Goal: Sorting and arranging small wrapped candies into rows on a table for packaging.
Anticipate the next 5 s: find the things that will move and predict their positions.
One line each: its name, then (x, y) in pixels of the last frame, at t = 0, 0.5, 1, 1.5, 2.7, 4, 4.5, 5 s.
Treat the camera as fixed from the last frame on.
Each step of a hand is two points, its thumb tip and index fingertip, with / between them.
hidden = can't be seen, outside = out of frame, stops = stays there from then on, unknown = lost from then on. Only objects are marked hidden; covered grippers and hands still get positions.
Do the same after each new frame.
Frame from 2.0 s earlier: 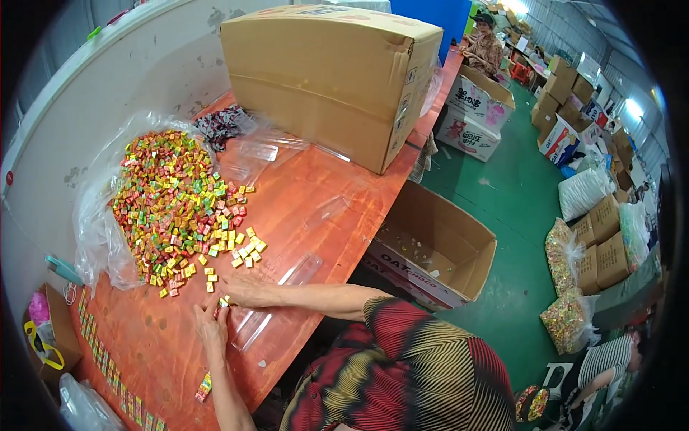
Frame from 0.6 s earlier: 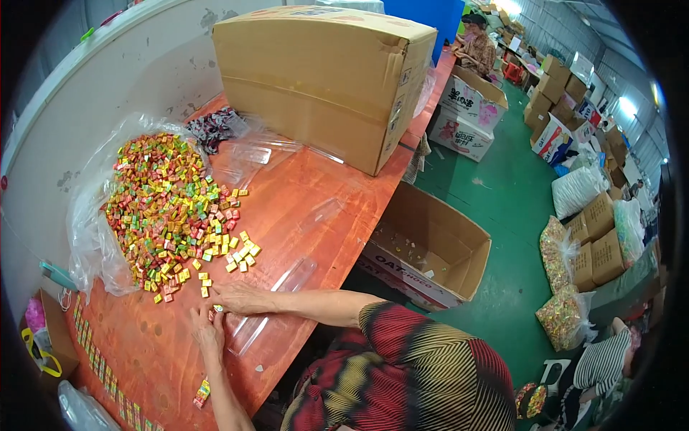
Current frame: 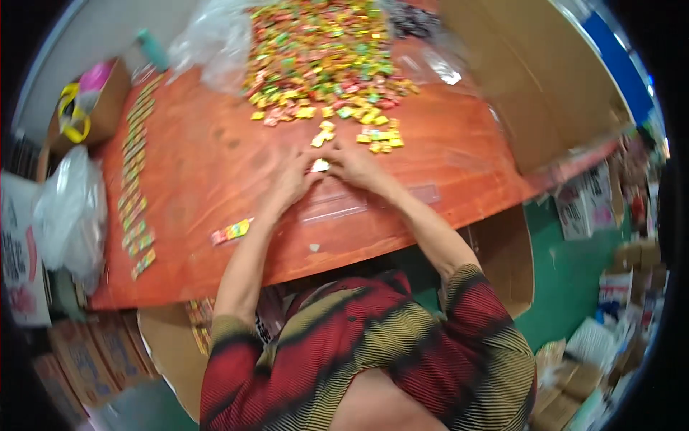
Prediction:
left hand: (319, 176)/(321, 154) (262, 233)/(245, 211) (259, 157)/(257, 145) (284, 142)/(282, 130) (273, 178)/(277, 159) (308, 187)/(306, 161) (318, 186)/(316, 158) (303, 187)/(300, 168)
right hand: (329, 173)/(319, 156) (353, 207)/(351, 194) (313, 120)/(313, 116) (316, 102)/(317, 100) (310, 167)/(301, 153) (333, 179)/(326, 155) (348, 178)/(342, 156) (332, 179)/(327, 158)

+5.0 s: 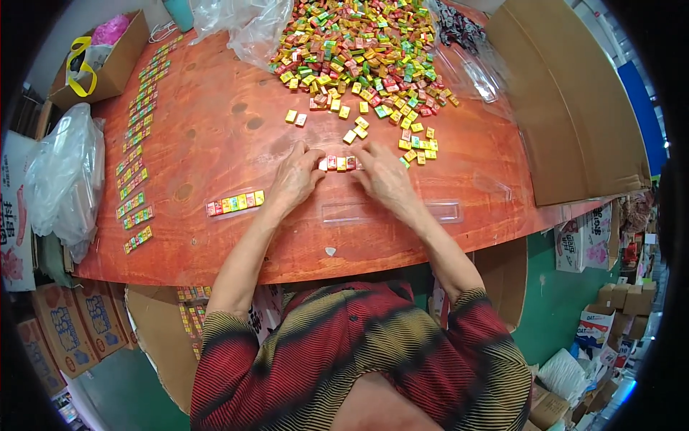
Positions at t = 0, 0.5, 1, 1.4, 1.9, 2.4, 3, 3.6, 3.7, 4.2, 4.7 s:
row of wrapped candies: (340, 164) (357, 166) (362, 164) (362, 164) (360, 166) (358, 167) (358, 167) (352, 166) stops
pink wrapped candy: (323, 165) (325, 165) (325, 164) (322, 161) hidden hidden hidden (314, 143) stops
green wrapped candy: (404, 163) (404, 163) (400, 162) (406, 155) (408, 156) (408, 155) (406, 160) (374, 166) (374, 167) (369, 166) hidden
left hand: (324, 177)/(324, 156) (324, 177)/(324, 158) (323, 177)/(325, 159) (321, 171)/(321, 154) (348, 183)/(349, 155) (320, 171)/(322, 153) (309, 157)/(309, 142) (327, 186)/(327, 154) (330, 185)/(331, 156) (326, 181)/(326, 160) (347, 176)/(351, 155)
right hand: (357, 175)/(356, 152) (363, 171)/(365, 158) (407, 168)/(404, 157) (406, 164)/(410, 153) (379, 176)/(378, 161) (414, 164)/(413, 149) (406, 164)/(411, 157) (370, 181)/(375, 149) (372, 181)/(376, 150) (371, 179)/(368, 155) (364, 174)/(361, 159)

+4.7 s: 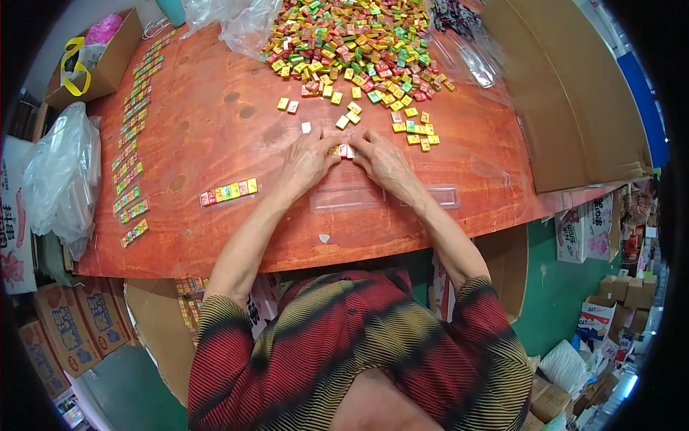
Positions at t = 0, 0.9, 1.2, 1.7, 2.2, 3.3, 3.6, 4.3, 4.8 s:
clear plastic tray: (347, 198) (349, 199) (348, 197) (348, 199) (344, 197) (211, 212) stops
clear plastic tray: (428, 197) (428, 197) (428, 197) (428, 197) (428, 197) (364, 201) (367, 195) (332, 198) (335, 194)
clear plastic tray: (491, 172) (491, 172) (491, 172) (491, 172) (491, 172) (491, 172) (491, 177) (431, 180) (431, 180)
row of wrapped candies: (343, 151) (349, 198) (348, 195) (348, 198) (344, 197) (211, 212) stops
left hand: (340, 163)/(344, 143) (349, 233)/(341, 190) (351, 232)/(338, 185) (343, 240)/(321, 189) (348, 235)/(335, 188) (235, 200)/(218, 174) (357, 228)/(355, 192) (316, 225)/(315, 201) (315, 223)/(316, 199)
right hand: (358, 161)/(354, 146) (355, 231)/(358, 192) (346, 231)/(346, 191) (346, 232)/(343, 192) (357, 223)/(355, 190) (391, 198)/(395, 174) (467, 179)/(470, 165) (442, 71)/(446, 63) (483, 115)/(479, 104)

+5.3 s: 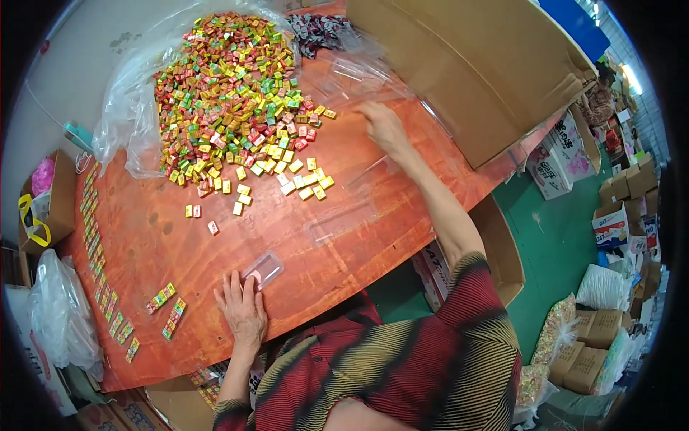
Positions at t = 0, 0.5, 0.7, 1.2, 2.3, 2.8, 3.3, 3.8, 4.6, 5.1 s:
clear plastic tray: (174, 319) (174, 319) (174, 319) (174, 319) (174, 319) (174, 319) (174, 319) (159, 304) (152, 305) (152, 305)
clear plastic tray: (258, 275) (261, 274) (261, 272) (259, 274) (233, 276) (231, 281) (221, 288) stops
clear plastic tray: (342, 222) (342, 222) (342, 222) (342, 222) (342, 222) (342, 222) (286, 252) (286, 256) (299, 260) (299, 260)
clear plastic tray: (369, 176) (369, 176) (369, 176) (369, 176) (363, 190) (353, 228) stops
clear plastic tray: (361, 100) (359, 115) (367, 131) (369, 137) (388, 151) (376, 192) (373, 199) stops
row of wrapped candies: (174, 319) (174, 319) (174, 319) (174, 319) (174, 319) (174, 319) (174, 319) (159, 304) (152, 305) (152, 305)
left hand: (259, 295)/(251, 279) (261, 297)/(254, 280) (260, 294)/(253, 278) (257, 293)/(252, 277) (245, 290)/(239, 272) (262, 282)/(248, 259) (251, 286)/(240, 265) (181, 290)/(163, 273) (229, 191)/(216, 171) (221, 237)/(212, 218)
right hand: (370, 122)/(359, 112) (358, 130)/(356, 121) (365, 140)/(358, 129) (382, 151)/(375, 134) (364, 186)/(351, 170) (381, 194)/(385, 182) (292, 265)/(281, 243) (276, 275)/(261, 257) (248, 171)/(244, 153) (278, 199)/(264, 190)

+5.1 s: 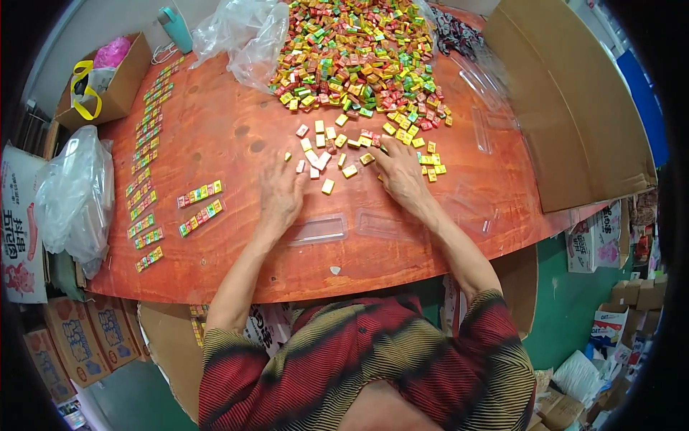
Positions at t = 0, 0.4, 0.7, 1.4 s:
left hand: (308, 178)/(305, 156) (318, 128)/(311, 102) (330, 103)/(326, 81) (329, 242)/(322, 213)
right hand: (379, 165)/(370, 151) (399, 99)/(402, 80) (361, 103)/(358, 78) (380, 222)/(371, 208)

